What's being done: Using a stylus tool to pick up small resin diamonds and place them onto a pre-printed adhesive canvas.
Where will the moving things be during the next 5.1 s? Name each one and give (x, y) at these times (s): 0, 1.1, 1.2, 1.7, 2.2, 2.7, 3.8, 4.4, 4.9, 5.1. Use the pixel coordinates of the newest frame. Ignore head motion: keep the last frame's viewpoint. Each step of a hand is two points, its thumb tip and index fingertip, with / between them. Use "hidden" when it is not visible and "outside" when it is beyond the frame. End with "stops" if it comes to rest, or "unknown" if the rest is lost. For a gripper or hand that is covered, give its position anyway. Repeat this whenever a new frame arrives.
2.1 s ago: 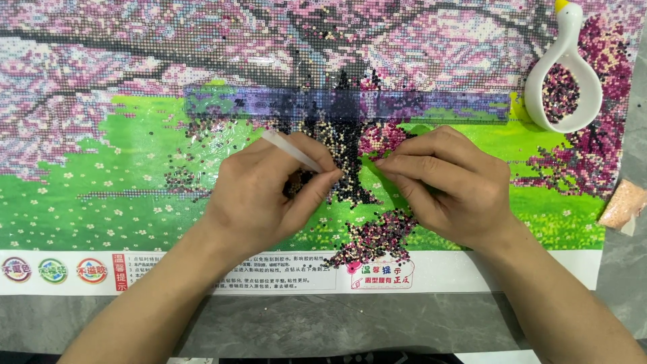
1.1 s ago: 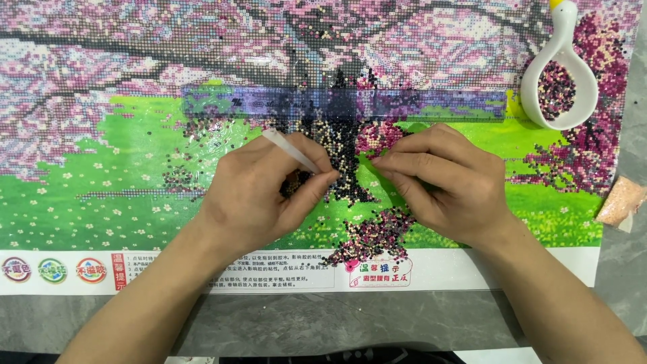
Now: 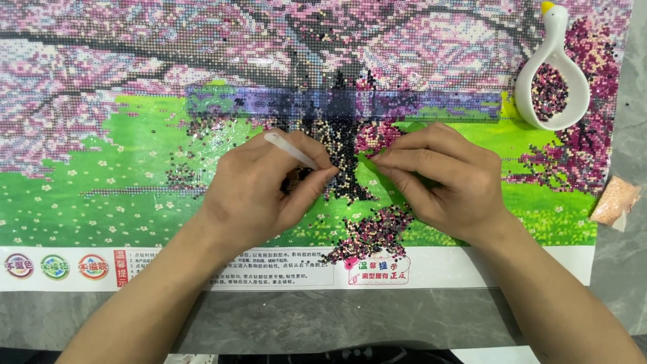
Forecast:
translucent white stylus pen: (298, 154) (289, 151) (291, 150) (297, 154) (278, 170) (308, 195) (368, 230) stops
transparent blue plastic ruler: (344, 103) (344, 103) (344, 103) (344, 103) (344, 103) (344, 103) (379, 102) (374, 168) (378, 158) (377, 155)
left hand: (332, 172)/(323, 163) (331, 171)/(321, 164) (331, 174)/(321, 165) (333, 175)/(323, 166) (343, 187)/(338, 178) (363, 219)/(364, 208) (308, 127)/(297, 90) (321, 190)/(312, 177) (317, 164)/(304, 139) (344, 141)/(342, 135)
right hand: (379, 166)/(378, 160) (378, 166)/(376, 161) (378, 166)/(376, 162) (376, 166)/(376, 160) (375, 195)/(380, 179) (381, 226)/(390, 188) (453, 123)/(464, 104) (442, 135)/(444, 127) (400, 171)/(381, 175) (397, 165)/(380, 174)

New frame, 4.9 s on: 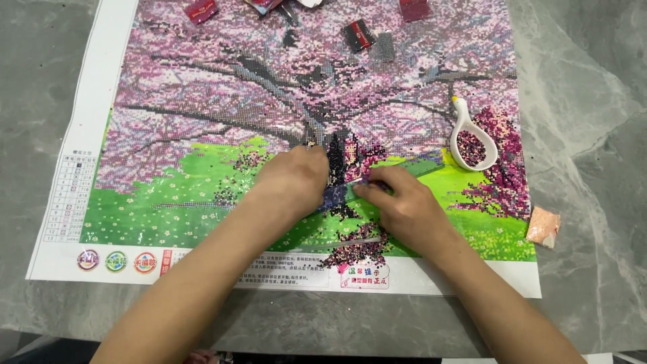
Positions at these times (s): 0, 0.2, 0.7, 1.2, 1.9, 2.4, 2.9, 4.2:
transparent blue plastic ruler: (360, 187) (360, 186) (360, 186) (359, 183) (364, 185) (359, 186) (339, 173) (234, 127)
left hand: (319, 193)/(310, 176) (338, 177)/(336, 174) (325, 181)/(330, 185) (324, 171)/(331, 175) (339, 172)/(348, 174) (281, 236)/(266, 215) (247, 229)/(235, 224) (301, 248)/(305, 256)
right hand: (372, 190)/(360, 193) (371, 187)/(360, 195) (371, 187)/(360, 198) (370, 186)/(361, 197) (371, 189)/(362, 200) (372, 189)/(357, 194) (384, 186)/(366, 184) (381, 185)/(376, 178)

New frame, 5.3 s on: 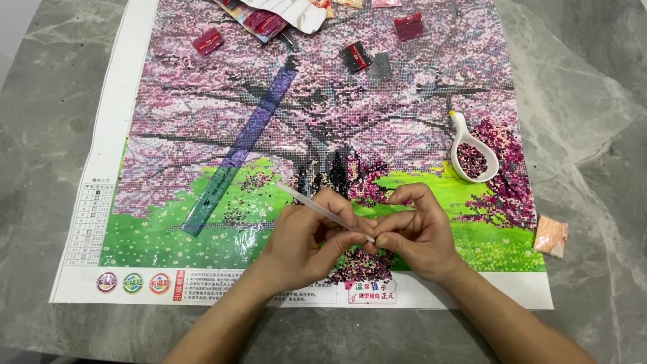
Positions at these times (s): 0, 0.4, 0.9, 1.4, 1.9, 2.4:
translucent white stylus pen: (323, 211) (323, 215) (296, 220) (304, 233) (305, 236) (297, 226)
left hand: (368, 233)/(359, 227) (370, 233)/(356, 228) (325, 242)/(325, 238) (314, 241)/(318, 242) (314, 242)/(317, 247) (317, 242)/(319, 240)
right hand: (377, 240)/(392, 201) (378, 241)/(393, 203) (392, 205)/(410, 181) (379, 204)/(389, 186) (376, 206)/(385, 190) (373, 211)/(378, 198)

